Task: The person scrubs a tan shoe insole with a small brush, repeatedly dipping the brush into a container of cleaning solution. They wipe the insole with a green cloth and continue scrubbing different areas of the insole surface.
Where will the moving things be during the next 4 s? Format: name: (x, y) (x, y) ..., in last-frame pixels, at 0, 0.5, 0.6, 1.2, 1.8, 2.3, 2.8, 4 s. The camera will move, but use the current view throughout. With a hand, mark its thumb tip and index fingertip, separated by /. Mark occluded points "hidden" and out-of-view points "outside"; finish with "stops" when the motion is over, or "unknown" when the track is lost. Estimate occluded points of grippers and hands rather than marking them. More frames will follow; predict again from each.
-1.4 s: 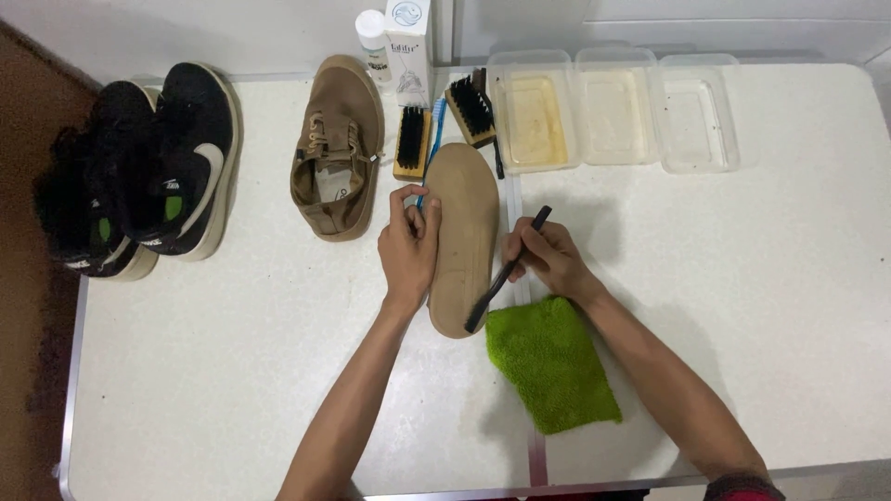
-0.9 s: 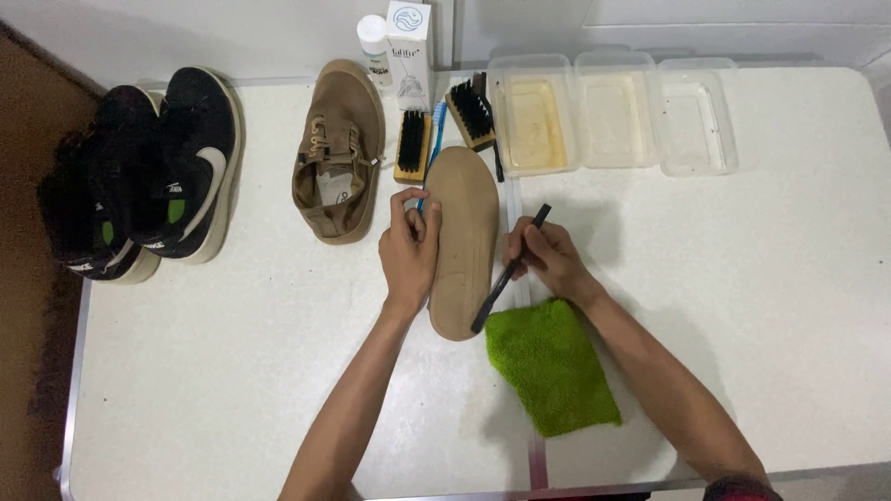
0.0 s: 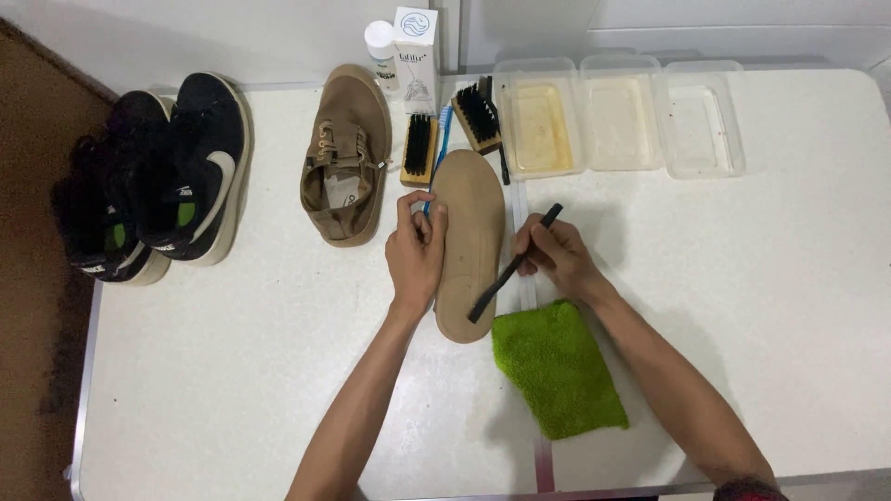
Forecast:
small black toothbrush-style brush: (515, 263) (522, 264) (521, 258) (530, 254) (534, 282) (524, 279) (528, 283) (540, 266)
left hand: (440, 208)/(432, 203) (440, 207)/(432, 202) (440, 208)/(433, 202) (440, 214)/(432, 209) (479, 371)/(437, 236) (481, 371)/(462, 245) (483, 357)/(462, 239) (483, 359)/(467, 242)
right hand: (533, 224)/(514, 249) (536, 218)/(524, 250) (541, 214)/(525, 244) (552, 219)/(539, 242) (543, 253)/(538, 272) (530, 257)/(523, 275) (532, 261)/(529, 278) (557, 238)/(544, 259)

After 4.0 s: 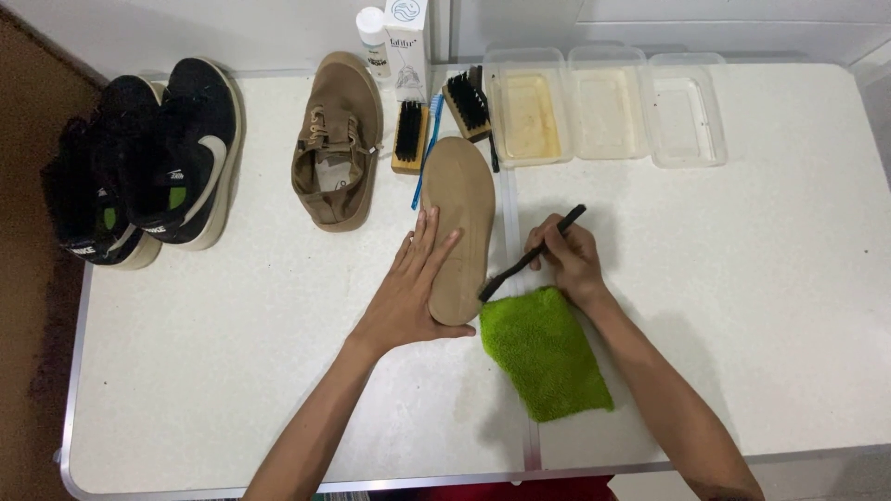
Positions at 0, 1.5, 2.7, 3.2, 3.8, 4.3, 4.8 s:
small black toothbrush-style brush: (532, 253) (530, 257) (516, 272) (516, 266) stops
left hand: (476, 343)/(461, 229) (492, 333)/(458, 228) (389, 245)/(401, 282) (381, 254)/(408, 252) (409, 286)/(420, 310) stops
right hand: (548, 226)/(536, 246) (542, 229)/(530, 249) (521, 248)/(516, 268) (523, 242)/(517, 261) stops

